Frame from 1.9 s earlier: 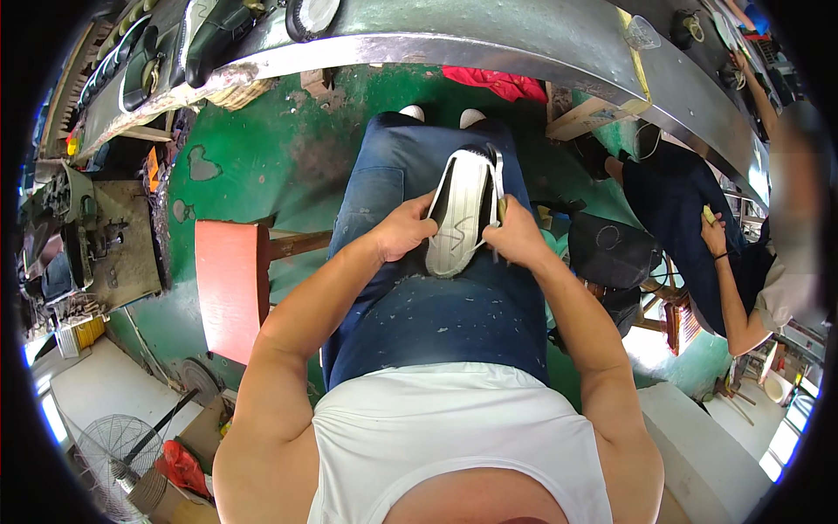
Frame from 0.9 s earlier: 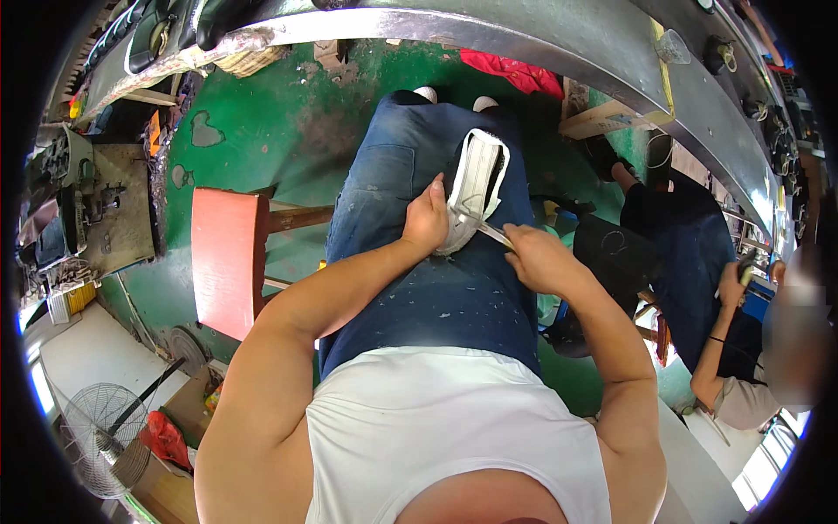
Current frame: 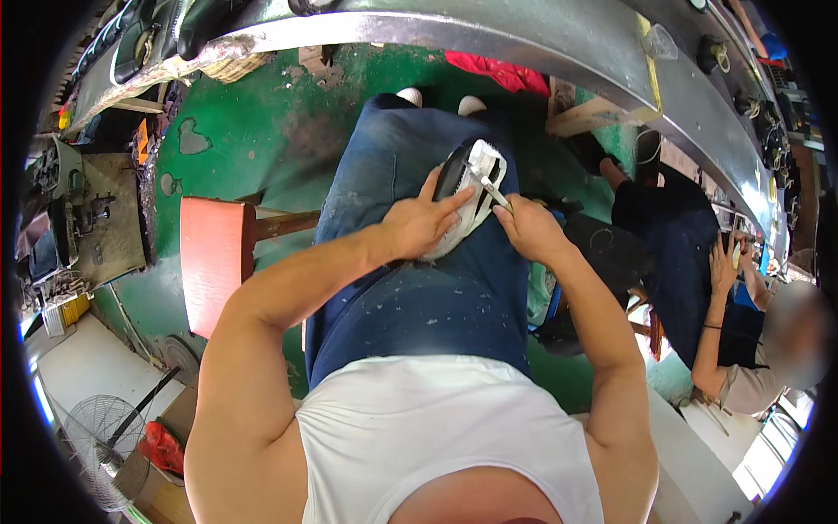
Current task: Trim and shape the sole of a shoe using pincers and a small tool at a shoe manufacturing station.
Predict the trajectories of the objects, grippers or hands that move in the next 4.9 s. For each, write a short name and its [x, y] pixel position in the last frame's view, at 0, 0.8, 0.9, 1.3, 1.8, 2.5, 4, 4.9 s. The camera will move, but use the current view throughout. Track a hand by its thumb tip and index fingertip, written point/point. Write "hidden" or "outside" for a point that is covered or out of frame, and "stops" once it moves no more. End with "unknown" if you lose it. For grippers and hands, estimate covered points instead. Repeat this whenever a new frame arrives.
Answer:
metal lasting pincers: [498, 196] [511, 205] [500, 196] [491, 156] [539, 227] [495, 223] [484, 217] [480, 240]
black shoe with white underside: [465, 196] [440, 193] [442, 195] [447, 192] [421, 164] [461, 207] [453, 196] [450, 201]
left hand: [450, 219]/[466, 186] [419, 225]/[414, 160] [423, 227]/[416, 164] [413, 232]/[418, 172] [425, 169]/[423, 117] [438, 198]/[437, 198] [451, 169]/[453, 166] [460, 183]/[453, 174]
right hand: [498, 204]/[510, 205] [529, 228]/[529, 195] [523, 218]/[521, 183] [495, 188]/[502, 191] [534, 227]/[528, 234] [506, 253]/[503, 228] [494, 235]/[480, 237] [499, 260]/[506, 245]

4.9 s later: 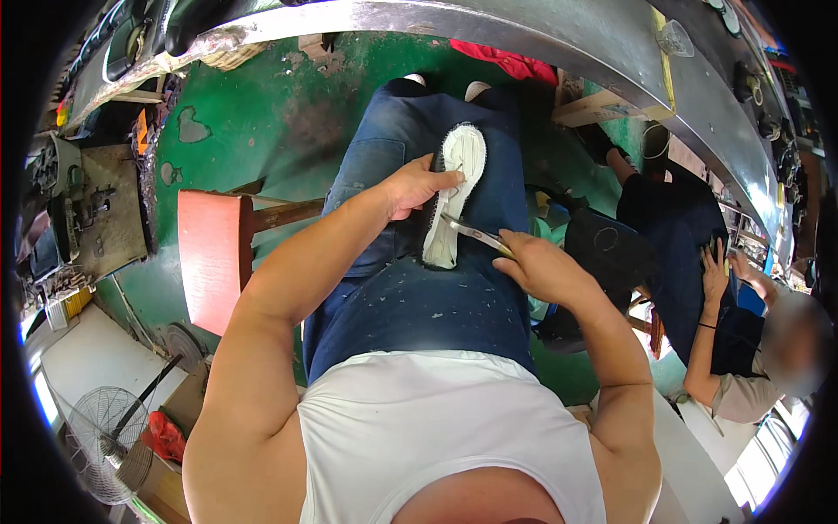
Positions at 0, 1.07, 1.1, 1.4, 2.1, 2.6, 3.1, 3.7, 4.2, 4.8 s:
metal lasting pincers: [482, 237] [501, 209] [492, 215] [513, 229] [496, 244] [483, 254] [483, 254] [483, 254] [484, 257] [500, 224]
black shoe with white underside: [453, 196] [466, 194] [470, 194] [451, 188] [468, 169] [458, 163] [567, 17] outside stops
black shoe with white underside: outside outside outside outside outside outside outside outside [440, 219] [410, 196]
left hand: [463, 178]/[456, 167] [457, 228]/[435, 174] [458, 227]/[436, 171] [449, 160]/[453, 159] [424, 112]/[482, 127] [425, 113]/[461, 122] [414, 9]/outside [308, 58]/[278, 29] [456, 224]/[443, 171] [422, 149]/[421, 109]
right hand: [501, 260]/[508, 244] [506, 244]/[509, 254] [497, 242]/[504, 246] [513, 241]/[507, 256] [449, 271]/[496, 175] [452, 217]/[485, 154] [621, 75]/[561, 52] outside [490, 285]/[500, 255] [497, 265]/[490, 245]

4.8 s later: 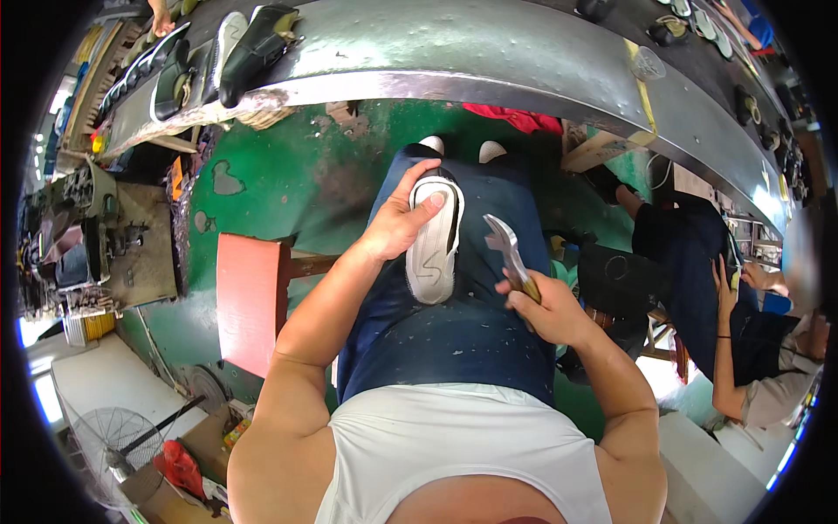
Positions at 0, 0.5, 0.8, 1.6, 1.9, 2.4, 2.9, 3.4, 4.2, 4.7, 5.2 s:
metal lasting pincers: [515, 262] [464, 228] [458, 228] [462, 222] [477, 216] [522, 219] [519, 221] [524, 230] [489, 267] [509, 238] [509, 228]
black shoe with white underside: [433, 236] [418, 243] [410, 244] [418, 237] [425, 242] [474, 245] [473, 249] [479, 240] stops
left hand: [442, 197]/[440, 164] [416, 201]/[415, 177] [408, 203]/[408, 179] [406, 243]/[397, 221] [408, 256]/[413, 220] [437, 230]/[449, 208] [430, 234]/[433, 221] [464, 268]/[454, 230] [442, 222]/[458, 227] [463, 235]/[463, 210] [480, 254]/[483, 213]
right hand: [513, 296]/[507, 280] [462, 254]/[463, 244] [460, 245]/[463, 232] [439, 259]/[464, 238] [439, 257]/[469, 227] [493, 261]/[489, 232] [490, 268]/[481, 240] [502, 256]/[498, 239] [496, 289]/[505, 280] [522, 262]/[526, 247] [509, 239]/[521, 237]

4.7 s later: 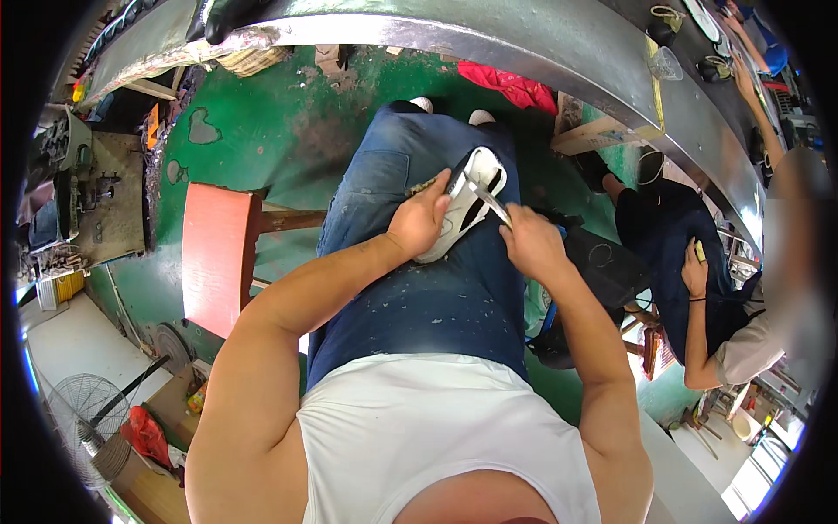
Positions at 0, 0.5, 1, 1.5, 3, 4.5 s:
metal lasting pincers: [495, 207] [497, 195] [535, 220] [512, 228] [489, 220] [543, 282]
black shoe with white underside: [461, 206] [458, 206] [459, 185] [453, 214] [460, 214] [451, 214]
left hand: [447, 198]/[450, 172] [463, 220]/[471, 177] [428, 219]/[437, 165] [447, 165]/[463, 182] [464, 179]/[454, 173] [470, 191]/[450, 180]
right hand: [507, 233]/[513, 218] [496, 207]/[508, 207] [517, 243]/[518, 233] [519, 256]/[518, 239] [482, 236]/[482, 252] [541, 295]/[546, 297]

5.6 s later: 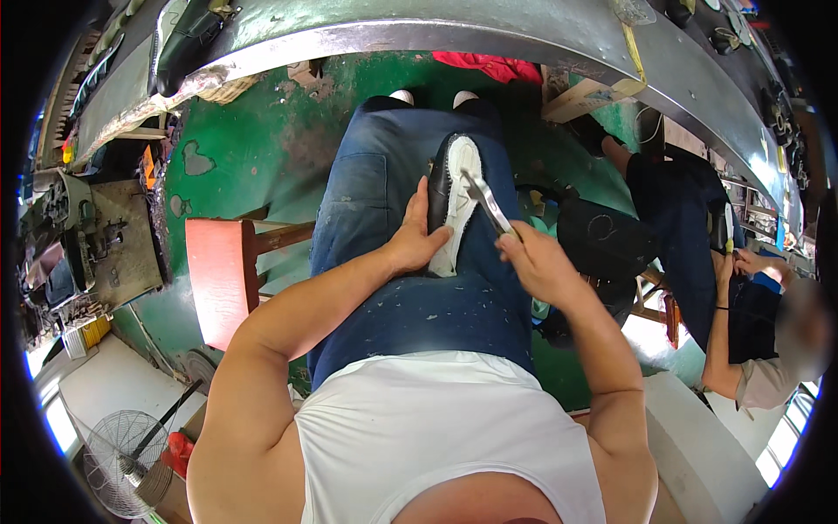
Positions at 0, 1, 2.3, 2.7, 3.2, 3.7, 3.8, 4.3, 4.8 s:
metal lasting pincers: [494, 212] [489, 253] [489, 253] [489, 253] [489, 253] [489, 253] [489, 253] [489, 253] [495, 239]
black shoe with white underside: [453, 203] [443, 83] outside stops
black shoe with white underside: hidden hidden hidden hidden hidden outside outside outside [335, 19]
left hand: [448, 230]/[417, 177] [397, 83]/[447, 84] outside outside outside outside outside [324, 57]/[289, 46] [355, 84]/[364, 67]
right hand: [501, 243]/[503, 249] [466, 219]/[493, 153] outside outside outside outside outside [473, 232]/[482, 210] [494, 273]/[501, 251]

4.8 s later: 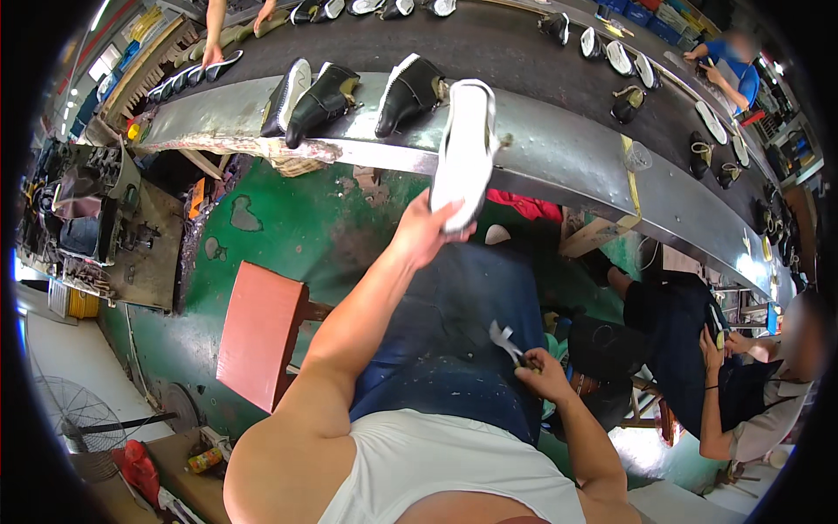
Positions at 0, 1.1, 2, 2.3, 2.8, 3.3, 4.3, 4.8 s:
metal lasting pincers: [516, 352] [500, 321] [489, 372] [483, 361] [489, 368] [495, 375] [493, 362] [518, 337]
black shoe with white underside: [463, 155] [481, 309] [472, 315] [483, 285] [484, 334] [484, 326] [492, 274] [478, 316]
left hand: [455, 204]/[457, 192] [475, 277]/[482, 254] [473, 294]/[484, 256] [473, 301]/[474, 243] [478, 302]/[495, 303] [478, 281]/[494, 304] [491, 267]/[483, 245] [464, 319]/[479, 311]
right hand: [519, 372]/[525, 357] [498, 344]/[490, 338] [501, 381]/[501, 352] [503, 356]/[496, 347] [497, 323]/[477, 326] [501, 333]/[502, 337] [502, 385]/[512, 359] [515, 363]/[517, 361]

